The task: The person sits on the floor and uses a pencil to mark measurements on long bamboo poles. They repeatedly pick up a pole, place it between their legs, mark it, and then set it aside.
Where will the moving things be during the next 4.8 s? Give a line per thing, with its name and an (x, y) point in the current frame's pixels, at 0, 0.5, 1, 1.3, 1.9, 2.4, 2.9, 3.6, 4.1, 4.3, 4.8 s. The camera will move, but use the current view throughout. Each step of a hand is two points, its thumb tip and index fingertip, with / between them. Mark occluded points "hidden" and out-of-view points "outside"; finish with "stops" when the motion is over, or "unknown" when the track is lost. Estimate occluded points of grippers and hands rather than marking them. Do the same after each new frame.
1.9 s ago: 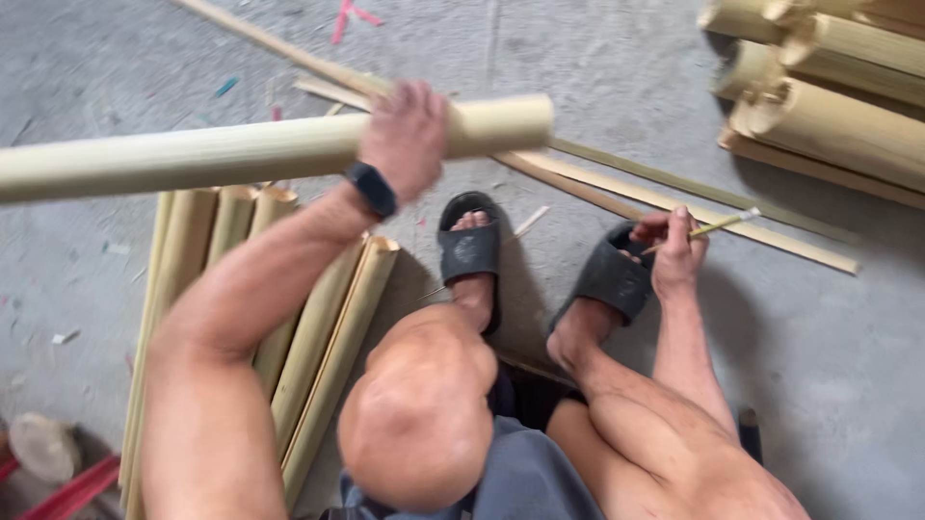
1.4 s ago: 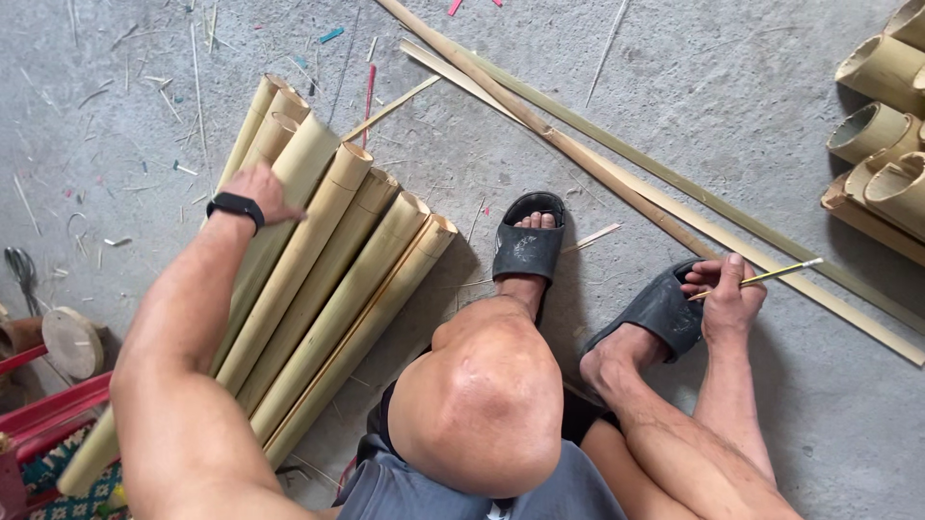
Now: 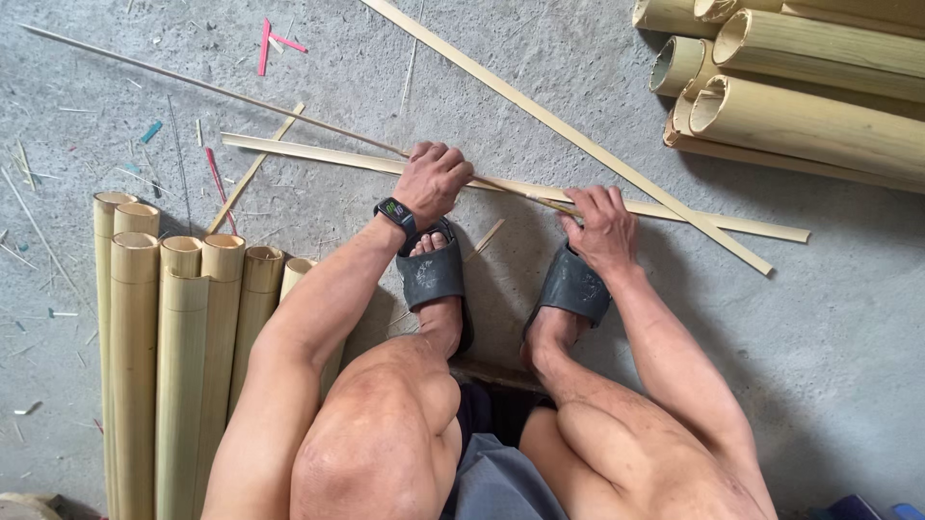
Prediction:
yellow pencil: hidden (723, 210) (684, 217) (661, 221) (655, 222) (661, 208) (654, 208) (555, 206) (662, 258) (647, 257) (633, 257)
brown bamboo strip: (311, 121) (504, 127) (472, 144) (493, 145) (477, 184) (491, 182) (489, 183) (366, 121) (356, 147) (354, 151) (333, 151)
pale bamboo strip: (517, 188) (518, 195) (503, 190) (474, 183) (478, 189) (489, 186) (486, 187) (421, 170) (371, 156) (369, 160) (352, 161)
left hand: (467, 175)/(472, 169) (346, 130)/(318, 151) (322, 149)/(314, 143) (226, 129)/(202, 112) (205, 112)/(160, 99) (207, 111)/(168, 98) (196, 111)/(155, 99) (496, 183)/(498, 171) (409, 169)/(408, 160) stops
right hand: (563, 220)/(568, 194) (694, 237)/(723, 231) (630, 235)/(640, 215) (643, 229)/(651, 213) (640, 233)/(644, 211) (645, 224)/(661, 206) (644, 225)/(657, 213) (551, 212)/(565, 201) (616, 248)/(611, 247) (599, 246)/(606, 245) (591, 243)/(601, 246)

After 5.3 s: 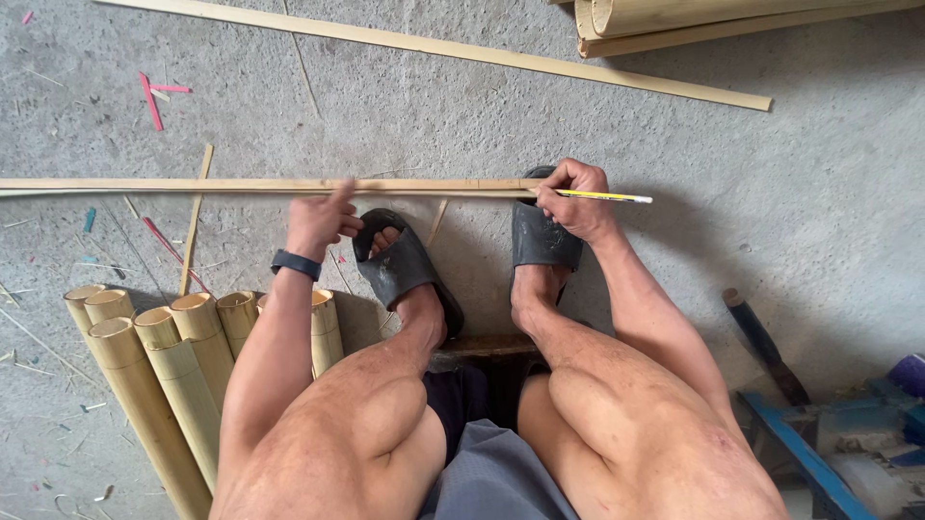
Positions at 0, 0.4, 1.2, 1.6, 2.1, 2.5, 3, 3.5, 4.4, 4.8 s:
yellow pencil: (594, 195) (582, 191) (573, 180) (573, 181) (572, 180) (608, 120) (559, 110) (494, 164) (578, 178) (529, 216)
brown bamboo strip: (253, 185) (259, 186) (252, 163) (252, 163) (252, 163) (252, 163) (252, 163) (252, 163) (408, 173) (400, 191)
pale bamboo strip: (253, 192) (257, 196) (258, 202) (258, 203) (252, 201) (228, 224) (38, 475) (98, 484) hidden hidden
pale bamboo strip: (431, 46) (431, 46) (431, 46) (431, 46) (431, 46) (431, 46) (447, 58) (349, 122) (391, 194) (392, 199)
left hand: (350, 183)/(352, 207) (437, 205)/(439, 195) (436, 211)/(444, 194) (437, 209)/(444, 197) (438, 204)/(443, 197) (385, 221)/(415, 196) (152, 393)/(144, 372) (220, 291)/(162, 270) (389, 198)/(390, 184) (250, 178)/(232, 185)
right hand: (537, 189)/(545, 193) (529, 199)/(537, 199) (525, 186)/(535, 190) (525, 189)/(533, 188) (527, 200)/(535, 199) (611, 97)/(603, 103) (584, 113)/(582, 97) (493, 175)/(492, 160) (580, 215)/(582, 181) (531, 229)/(526, 206)

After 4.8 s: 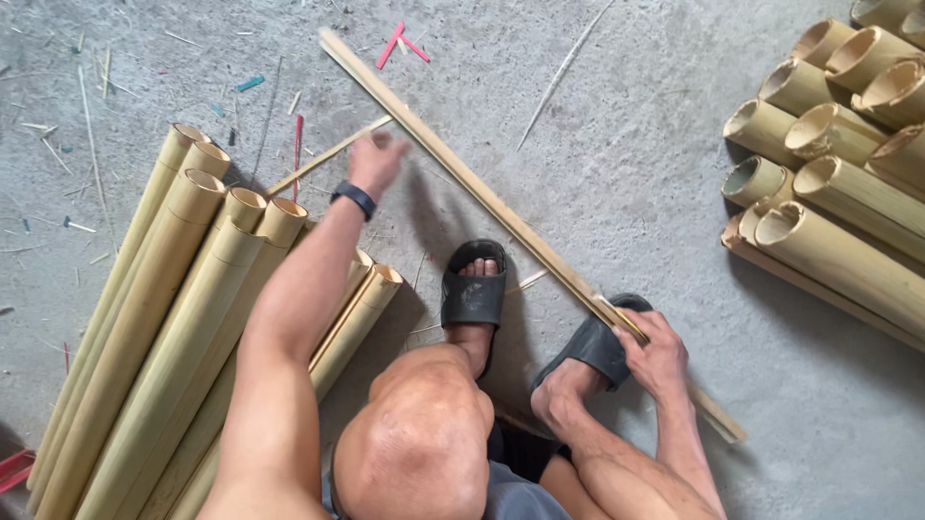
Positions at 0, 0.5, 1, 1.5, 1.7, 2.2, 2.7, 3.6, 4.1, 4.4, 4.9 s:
yellow pencil: (622, 318) (618, 322) (626, 317) (627, 306) (627, 303) (636, 271) (625, 267) (654, 303) (668, 344) (646, 355) (656, 354)
brown bamboo strip: (523, 231) (522, 239) (531, 247) (513, 233) (504, 233) (541, 193) (490, 162) (452, 159) (437, 162) stops
pale bamboo strip: (517, 234) (514, 224) (528, 226) (561, 231) (559, 241) (744, 254) (643, 222) (605, 209) (545, 199) stops
left hand: (409, 139)/(386, 131) (350, 72)/(307, 45) (351, 78)/(320, 51) (312, 45)/(296, 26) (300, 48)/(284, 25) (528, 180)/(530, 152) (576, 254)/(564, 238) (578, 280)/(568, 270) (565, 279)/(553, 271) (567, 279)/(555, 270) (570, 274)/(559, 267)
right hand: (617, 329)/(623, 309) (616, 335)/(622, 317) (623, 329)/(626, 318) (626, 324)/(624, 314) (626, 323)/(624, 315) (643, 294)/(647, 284) (625, 294)/(632, 288) (637, 316)/(640, 314) (630, 328)/(631, 325) (621, 323)/(627, 325) (622, 322)/(629, 325)

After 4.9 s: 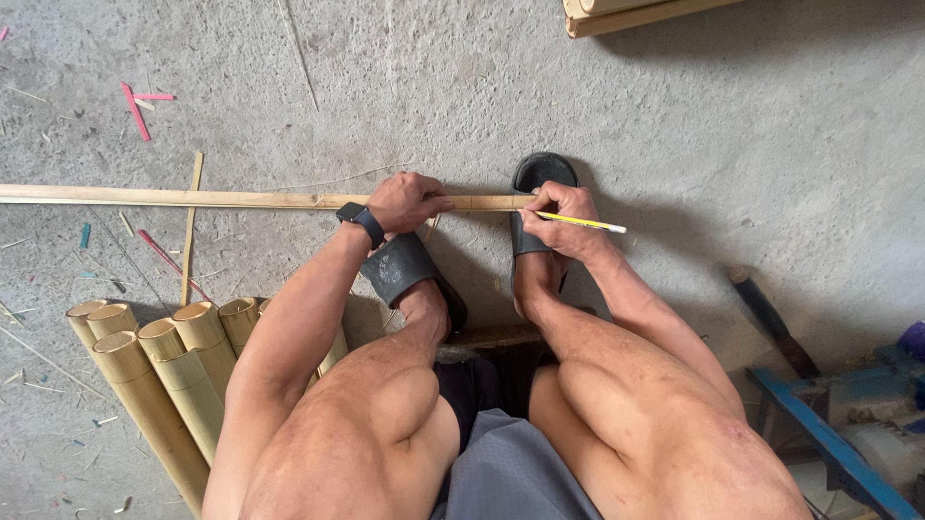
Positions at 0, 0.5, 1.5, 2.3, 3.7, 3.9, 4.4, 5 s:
yellow pencil: (574, 220) (574, 216) (568, 204) (606, 198) (620, 142) (698, 111) (723, 58) outside
pale bamboo strip: (253, 205) (252, 206) (254, 205) (90, 400) hidden hidden hidden hidden
greenish bamboo pole: hidden hidden hidden hidden outside outside (464, 50) outside
left hand: (449, 202)/(442, 200) (437, 178)/(432, 169) (465, 213)/(463, 197) (210, 230)/(190, 214) (554, 14)/outside (315, 153)/(313, 119) outside/(24, 286) (311, 155)/(312, 82)
right hand: (521, 213)/(530, 210) (520, 209)/(528, 208) (518, 209)/(530, 210) (541, 189)/(545, 190) (600, 141)/(580, 158) (653, 118)/(612, 114) (666, 15)/(626, 15) (646, 58)/outside

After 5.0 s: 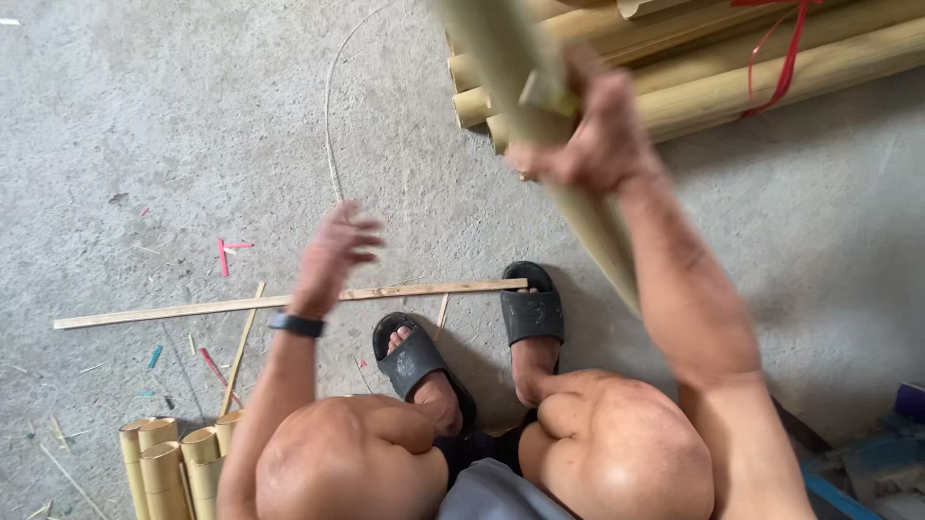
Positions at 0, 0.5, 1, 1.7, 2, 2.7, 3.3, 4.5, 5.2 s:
yellow pencil: (552, 98) (444, 288) (512, 245) (511, 283) (483, 301) (472, 295) (470, 295) (568, 287) (545, 282)
brown bamboo strip: (286, 300) (316, 296) (357, 272) (467, 283) (452, 299) (464, 293) (466, 294) (297, 318) (284, 328)
greenish bamboo pole: (549, 144) (428, 323) (453, 316) (456, 299) (453, 303) (465, 302) (469, 301) (294, 319) (284, 326)
left hand: (354, 233)/(357, 204) (258, 313)/(279, 308) (290, 312)/(305, 322) (245, 312)/(199, 315) (226, 315)/(204, 313) (215, 310)/(196, 317) (448, 305)/(446, 280) (274, 350)/(274, 310) (271, 348)/(270, 306)
right hand: (516, 153)/(533, 98) (458, 314)/(463, 295) (543, 257)/(537, 256) (515, 291)/(506, 273) (495, 308)/(481, 291) (481, 302)/(474, 291) (483, 304)/(477, 291) (523, 284)/(518, 296) (508, 295)/(516, 294)

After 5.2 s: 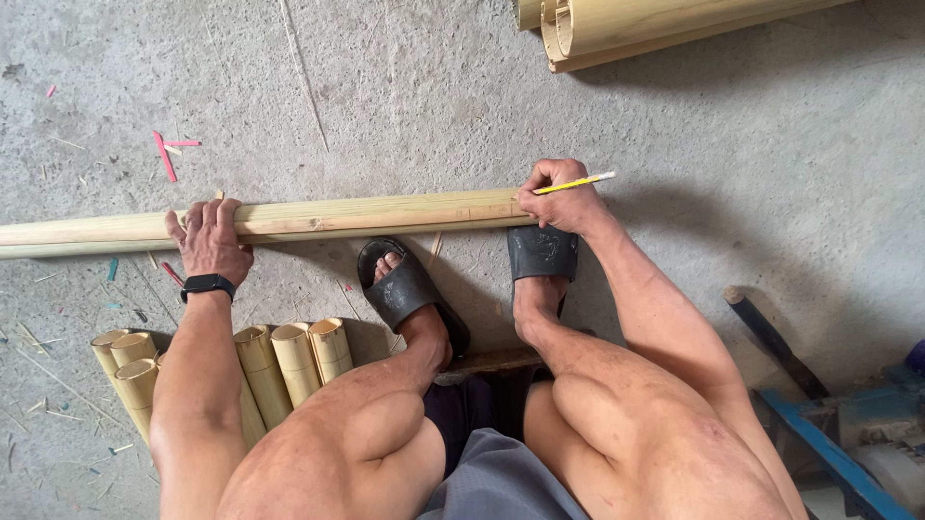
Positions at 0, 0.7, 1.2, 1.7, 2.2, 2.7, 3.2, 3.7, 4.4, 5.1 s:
yellow pencil: (569, 185) (586, 213) (581, 202) stops
brown bamboo strip: (257, 227) (221, 230) (251, 166) stops
greenish bamboo pole: (257, 224) (238, 228) (257, 224) (263, 223) (265, 224) (265, 222) (265, 222) (265, 220) (268, 214) (269, 206)
left hand: (247, 249)/(235, 202) (361, 211)/(353, 191) (436, 234)/(438, 193) (435, 232)/(440, 194) (432, 221)/(441, 190) (434, 233)/(442, 193) (436, 234)/(439, 191) (440, 231)/(443, 189) (446, 232)/(443, 185) (450, 228)/(445, 188)

